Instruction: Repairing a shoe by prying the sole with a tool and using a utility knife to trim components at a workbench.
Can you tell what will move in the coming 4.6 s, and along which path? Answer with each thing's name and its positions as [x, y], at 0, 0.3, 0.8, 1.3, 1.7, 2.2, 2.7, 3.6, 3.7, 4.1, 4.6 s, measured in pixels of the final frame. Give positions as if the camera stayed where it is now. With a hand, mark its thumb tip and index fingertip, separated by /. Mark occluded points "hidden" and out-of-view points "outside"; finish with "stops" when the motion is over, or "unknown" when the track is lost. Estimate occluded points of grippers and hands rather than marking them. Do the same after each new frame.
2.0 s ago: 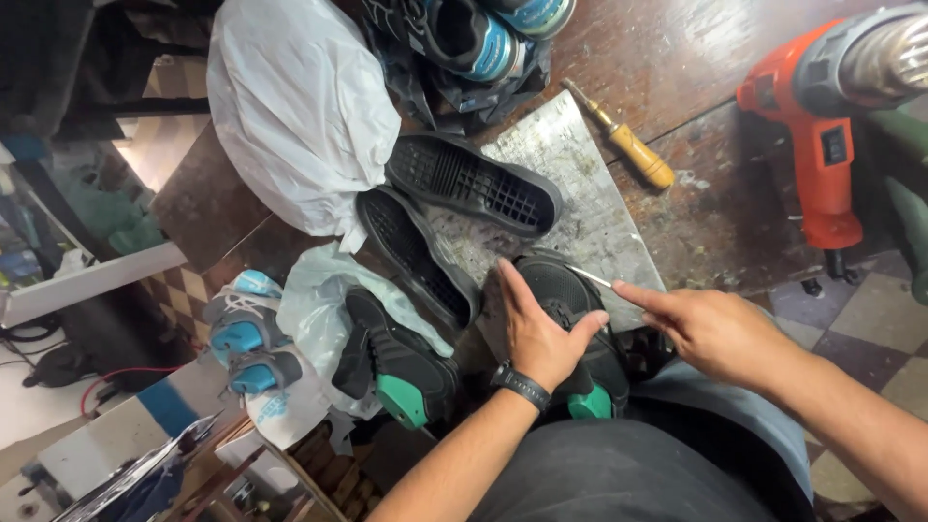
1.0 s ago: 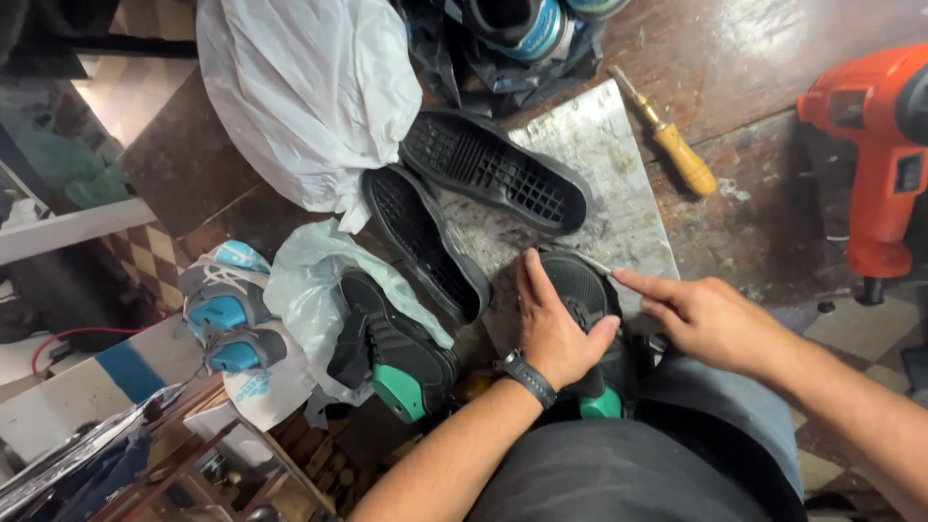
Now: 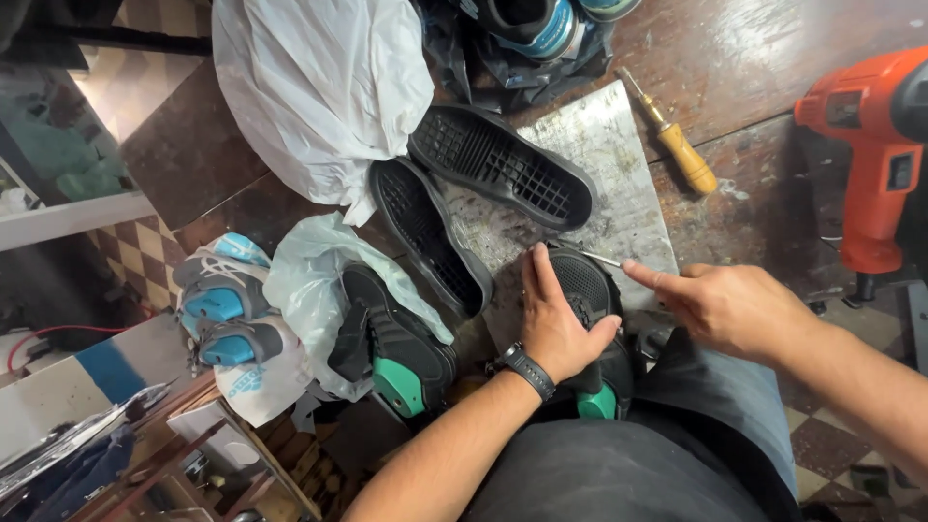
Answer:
black shoe with green last: [586, 325] [587, 325] [588, 320] [588, 323] [583, 326] [579, 325] [583, 321] [583, 318] [583, 319] [583, 320] [553, 380]
dark-handled flat screwdriver: [645, 276] [636, 290] [631, 283] [633, 282] [652, 267] [649, 269] [633, 285] [627, 261] [628, 265] [730, 252] [743, 204]
left hand: [616, 322]/[538, 248] [614, 321]/[539, 248] [614, 322]/[537, 248] [611, 327]/[542, 246] [610, 331]/[546, 249] [607, 331]/[543, 250] [613, 326]/[541, 245] [612, 324]/[538, 242] [612, 326]/[537, 239] [601, 318]/[516, 226] [537, 344]/[520, 291]
right hand: [667, 306]/[627, 265] [647, 305]/[616, 272] [640, 293]/[607, 267] [644, 296]/[611, 262] [685, 293]/[635, 260] [679, 296]/[633, 262] [637, 295]/[611, 264] [629, 272]/[600, 250] [625, 273]/[605, 255] [722, 315]/[716, 251] [611, 322]/[587, 286]

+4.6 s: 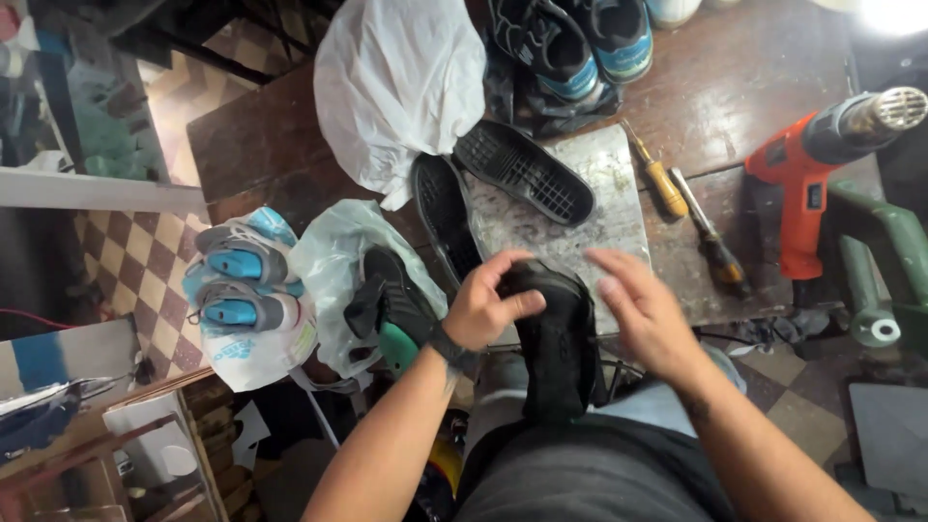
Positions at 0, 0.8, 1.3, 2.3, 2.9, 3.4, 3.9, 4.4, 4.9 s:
black shoe with green last: [555, 336] [521, 328] [526, 324] [544, 327] [554, 303] [516, 324] [519, 318] [541, 307] [519, 323]
left hand: [547, 301]/[537, 260] [527, 321]/[522, 280] [529, 265]/[516, 280] [545, 280]/[532, 283] [548, 237]/[537, 257] [501, 293]/[493, 268] [508, 271]/[496, 281] [527, 248]/[521, 259] [497, 287]/[499, 291]
right hand: [609, 285]/[593, 256] [528, 309]/[525, 282] [540, 273]/[548, 280] [569, 272]/[569, 266] [557, 225]/[566, 235] [517, 287]/[511, 257] [521, 257]/[519, 265] [555, 254]/[541, 242] [517, 264]/[519, 266]

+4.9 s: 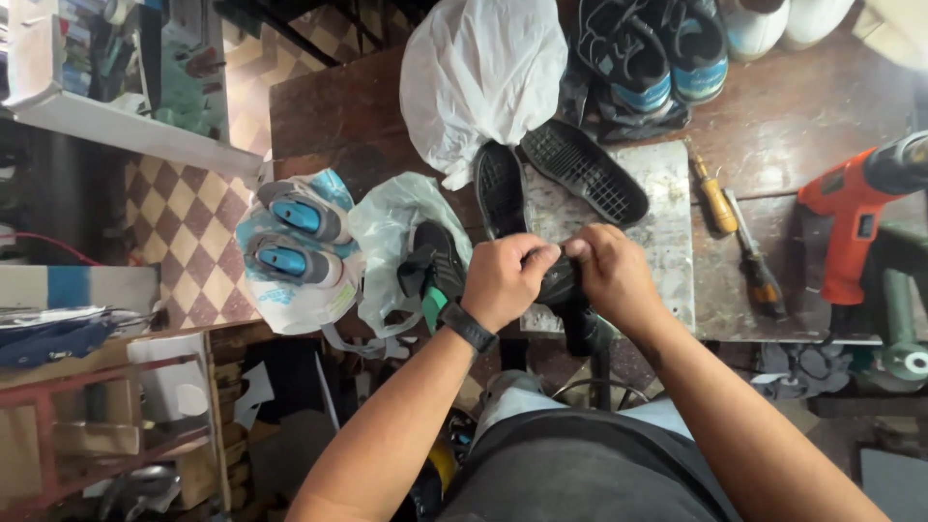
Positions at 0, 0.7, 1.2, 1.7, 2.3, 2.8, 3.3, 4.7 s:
black shoe with green last: [566, 290] [591, 279] [578, 286] [579, 278] [551, 272] [551, 259] [549, 272] [564, 292]
left hand: [556, 248]/[555, 254] [637, 289]/[585, 222] [639, 308]/[599, 249] [648, 303]/[627, 235] [585, 285]/[558, 204] [555, 269]/[553, 201] [573, 248]/[555, 218] [568, 234]/[555, 250]
right hand: [571, 238]/[570, 242] [603, 245]/[592, 237] [592, 218]/[624, 238] [600, 193]/[635, 216] [570, 177]/[587, 169] [607, 265]/[607, 226] [591, 222]/[571, 222] [580, 238]/[565, 237]

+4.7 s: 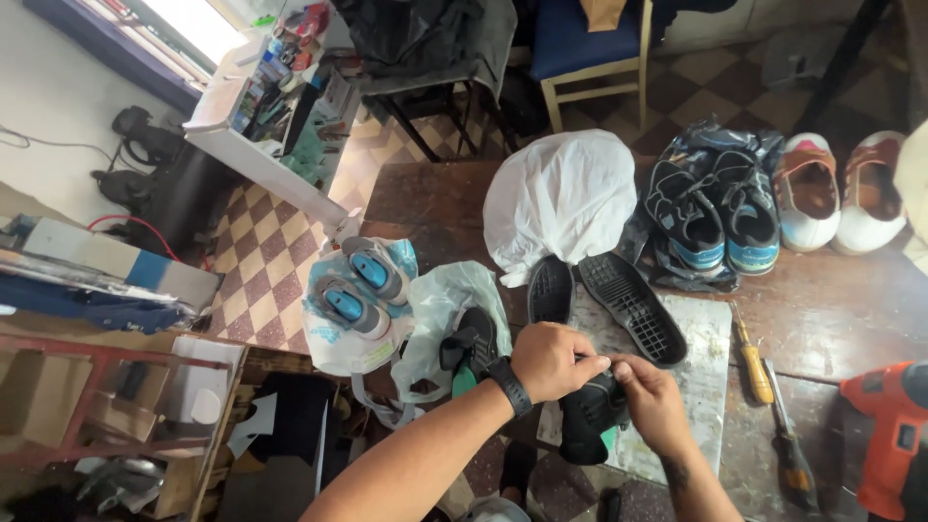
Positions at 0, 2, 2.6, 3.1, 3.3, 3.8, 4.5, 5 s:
black shoe with green last: [592, 412] [594, 372] [607, 385] [629, 395] [620, 401] [650, 395] [635, 383] [641, 394]
yellow and black utility knife: hidden outside [723, 465] [704, 416] [700, 420] [713, 436] [686, 450] [706, 397]
left hand: [608, 358]/[592, 368] [560, 339]/[576, 332] [586, 428]/[595, 399] [587, 441]/[602, 428] [575, 445]/[587, 397] [605, 376]/[636, 376] [615, 314]/[607, 305] [622, 319]/[618, 317]
right hand: [617, 366]/[603, 361] outside [718, 478]/[711, 465] [699, 422]/[695, 413] [695, 422]/[691, 416] [695, 441]/[705, 427] [677, 453]/[674, 451] [703, 399]/[697, 392]

